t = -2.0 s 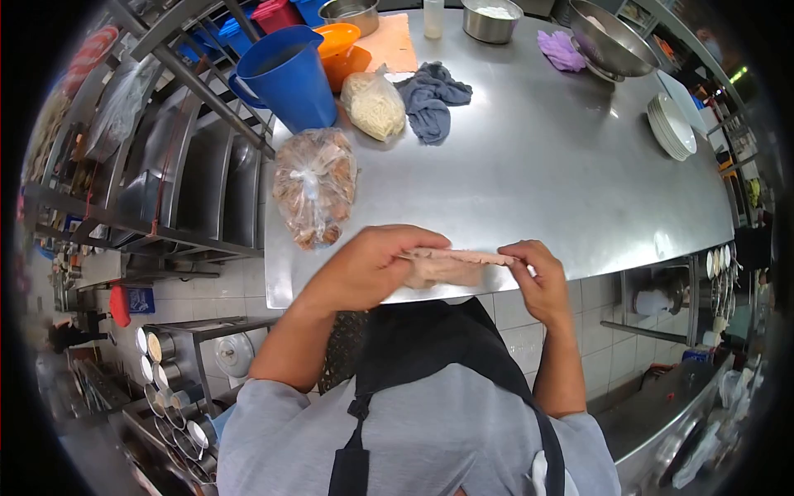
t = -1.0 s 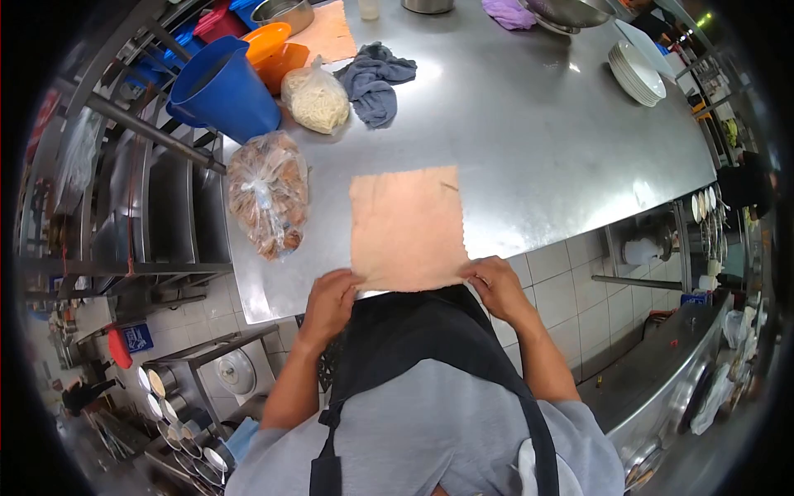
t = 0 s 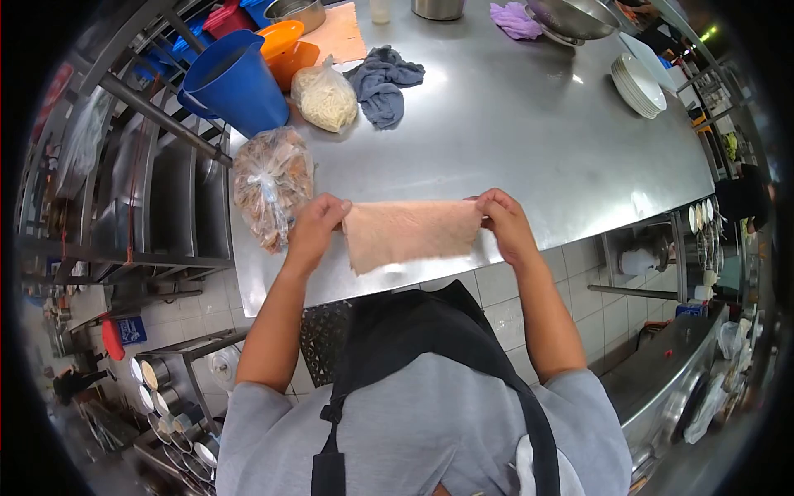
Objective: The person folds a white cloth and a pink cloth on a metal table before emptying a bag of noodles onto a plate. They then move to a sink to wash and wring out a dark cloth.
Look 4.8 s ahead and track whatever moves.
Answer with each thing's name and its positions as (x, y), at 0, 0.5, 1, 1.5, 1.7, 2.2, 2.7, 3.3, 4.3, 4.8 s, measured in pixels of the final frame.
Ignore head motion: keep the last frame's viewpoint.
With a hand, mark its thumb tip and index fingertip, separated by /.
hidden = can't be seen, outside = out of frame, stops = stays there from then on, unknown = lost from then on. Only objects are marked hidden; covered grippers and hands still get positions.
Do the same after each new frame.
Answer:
small pink cloth: (411, 232) (395, 213) (305, 267) (208, 238) (234, 181) (252, 176) stops
clear bag of meat pieces: (273, 186) (273, 186) (273, 186) (310, 200) (353, 199) (357, 194) (373, 195) stops
left hand: (351, 213)/(347, 214) (400, 228)/(406, 225) (300, 279)/(294, 276) (191, 233)/(197, 233) (200, 179)/(208, 180) (327, 198)/(319, 178) (339, 121)/(332, 98) (361, 125)/(354, 108) (572, 248)/(569, 230) (576, 228)/(569, 211)
right hand: (480, 202)/(476, 206) (411, 230)/(410, 217) (301, 215)/(291, 205) (297, 213)/(294, 203) (335, 212)/(334, 199) (348, 208)/(339, 182) (428, 250)/(438, 223) (472, 349)/(467, 352) (638, 179)/(644, 169) (632, 92)/(634, 93)

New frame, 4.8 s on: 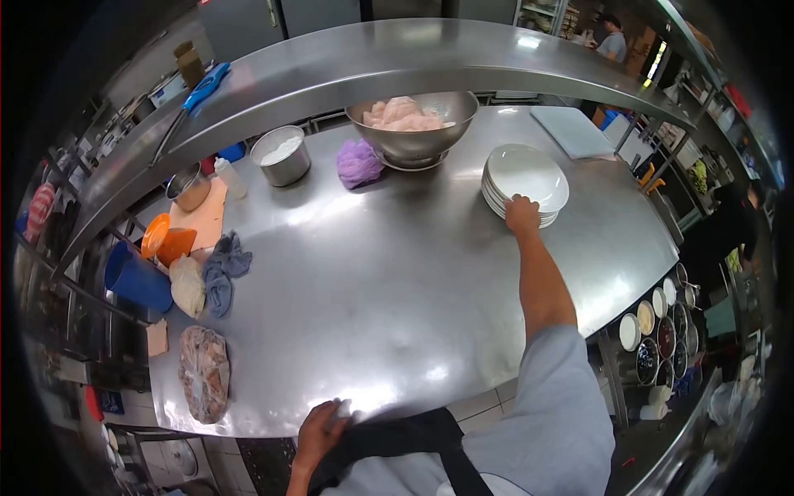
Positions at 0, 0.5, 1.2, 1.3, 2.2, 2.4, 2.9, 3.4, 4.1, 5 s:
clear plastic noodle bag: (187, 285) (187, 285) (197, 287) (193, 286) (324, 352) (327, 349) (311, 347) (303, 354) (291, 361) (320, 346)
white round plate: (527, 177) (527, 166) (319, 354) (322, 354) (314, 358) stops
left hand: (345, 421)/(337, 405) (292, 377)/(288, 363) (188, 261)/(185, 259) (181, 257)/(183, 260) (308, 326)/(311, 338) (311, 334)/(312, 345) (297, 347)/(281, 353) (287, 342)/(277, 329) (264, 344)/(263, 342) (286, 346)/(279, 330)
right hand: (505, 203)/(512, 202) (545, 172)/(551, 164) (331, 409)/(325, 402) (333, 410)/(328, 402) (321, 316)/(322, 305) (327, 307)/(327, 299) (328, 327)/(330, 320) (319, 347)/(318, 339) (318, 342)/(307, 322) (334, 321)/(332, 320)

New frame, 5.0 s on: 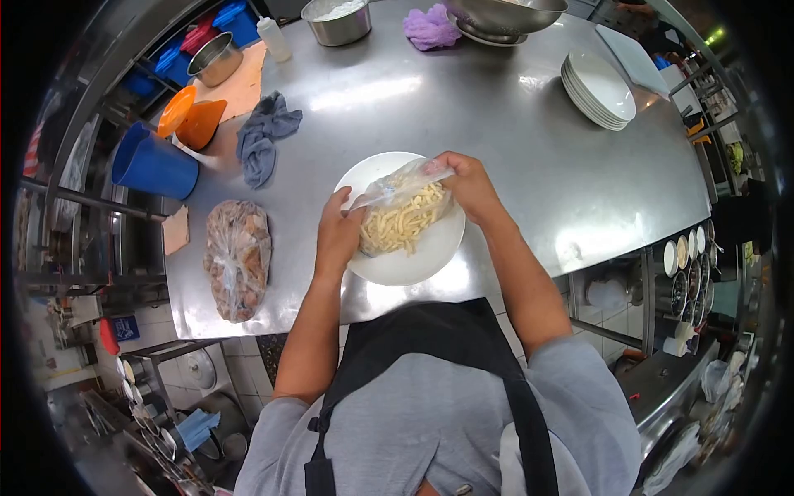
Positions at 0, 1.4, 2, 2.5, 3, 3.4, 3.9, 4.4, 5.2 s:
clear plastic noodle bag: (402, 206) (366, 182) (370, 175) (395, 231) (390, 170) (381, 179) stops
left hand: (360, 205)/(348, 188) (350, 193)/(353, 193) (346, 167)/(360, 163) (359, 237)/(356, 239) (365, 169)/(374, 158) (352, 181)/(364, 166) (356, 191)/(365, 162) (365, 196)/(370, 168) (342, 181)/(356, 166)
right hand: (429, 173)/(426, 172) (370, 155)/(381, 162) (395, 172)/(392, 166) (436, 212)/(435, 202) (404, 173)/(394, 167) (409, 194)/(402, 180) (405, 165)/(395, 157) (403, 175)/(392, 167) (426, 176)/(415, 160)

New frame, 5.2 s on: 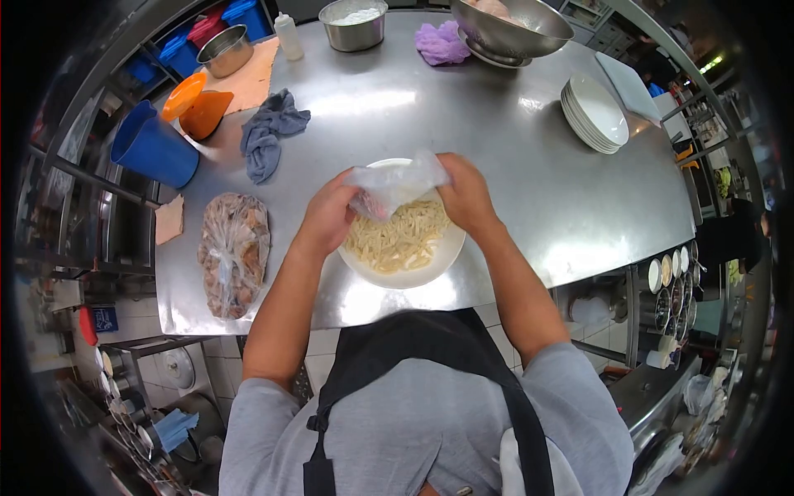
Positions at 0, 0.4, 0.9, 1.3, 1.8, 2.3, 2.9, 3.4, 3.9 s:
clear plastic noodle bag: (397, 185) (391, 175) (437, 205) (467, 261) (604, 250) (667, 273) (761, 282) hidden hidden
left hand: (358, 180)/(372, 167) (355, 177)/(364, 170) (403, 228)/(422, 200) (474, 260)/(487, 226) (595, 249)/(596, 231) (650, 281)/(651, 265) (613, 276)/(607, 270) unknown
right hand: (437, 183)/(428, 167) (441, 178)/(430, 158) (448, 195)/(423, 185) (476, 247)/(479, 232) (608, 263)/(616, 245) (666, 286)/(673, 280) (758, 283)/(760, 287) unknown

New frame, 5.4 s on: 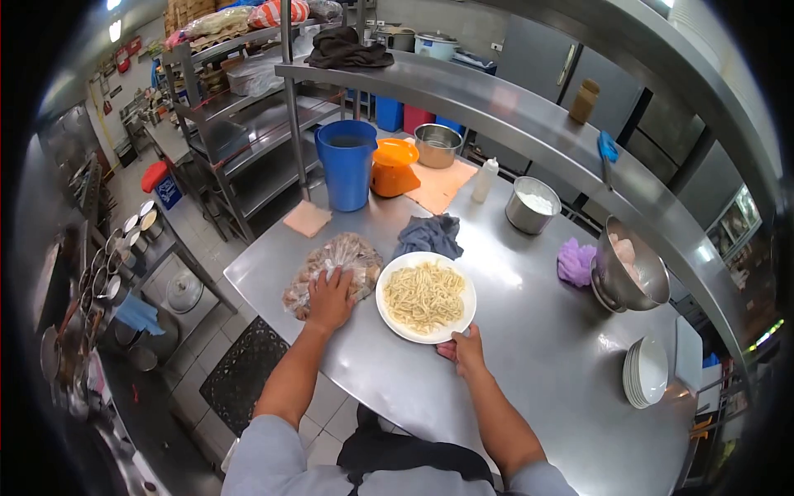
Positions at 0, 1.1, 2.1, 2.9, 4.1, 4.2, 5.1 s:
white round plate: (426, 296) (472, 346) hidden hidden hidden hidden hidden
dark brown cloth: (347, 50) (482, 303) hidden hidden hidden hidden hidden
left hand: (353, 299)/(350, 272) (420, 302)/(443, 262) unknown
right hand: (453, 333)/(464, 321) (466, 472)/(493, 447) unknown

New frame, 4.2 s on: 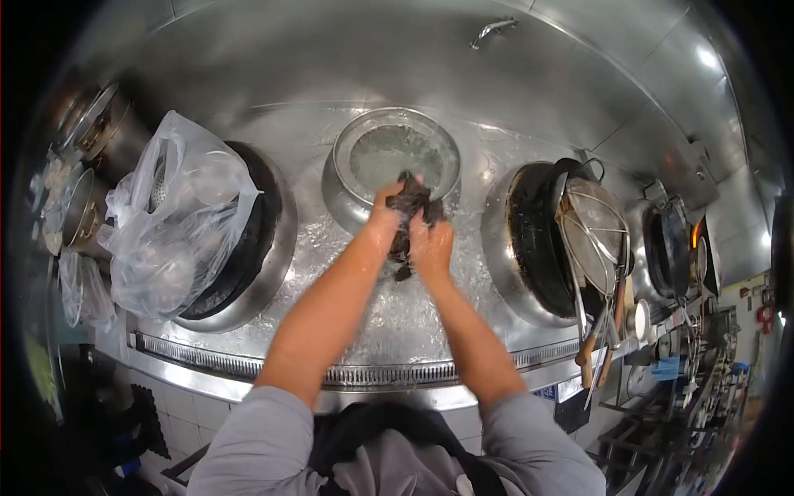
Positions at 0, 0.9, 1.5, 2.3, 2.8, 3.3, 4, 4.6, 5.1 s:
dark brown cloth: (408, 217) (403, 153) (389, 176) (395, 170) (384, 177) (369, 166) (393, 185) (496, 138) (429, 275)
left hand: (413, 175)/(420, 181) (365, 141)/(371, 143) (365, 157)/(381, 157) (365, 147)/(378, 161) (385, 167)/(390, 166) (362, 148)/(383, 154) (387, 202)/(377, 163) (482, 116)/(477, 102) (390, 300)/(385, 280)
right hand: (428, 194)/(433, 197) (418, 122)/(422, 110) (390, 142)/(400, 141) (406, 141)/(416, 145) (386, 156)/(395, 157) (364, 164)/(365, 160) (407, 172)/(411, 163) (510, 198)/(533, 183) (438, 266)/(447, 250)

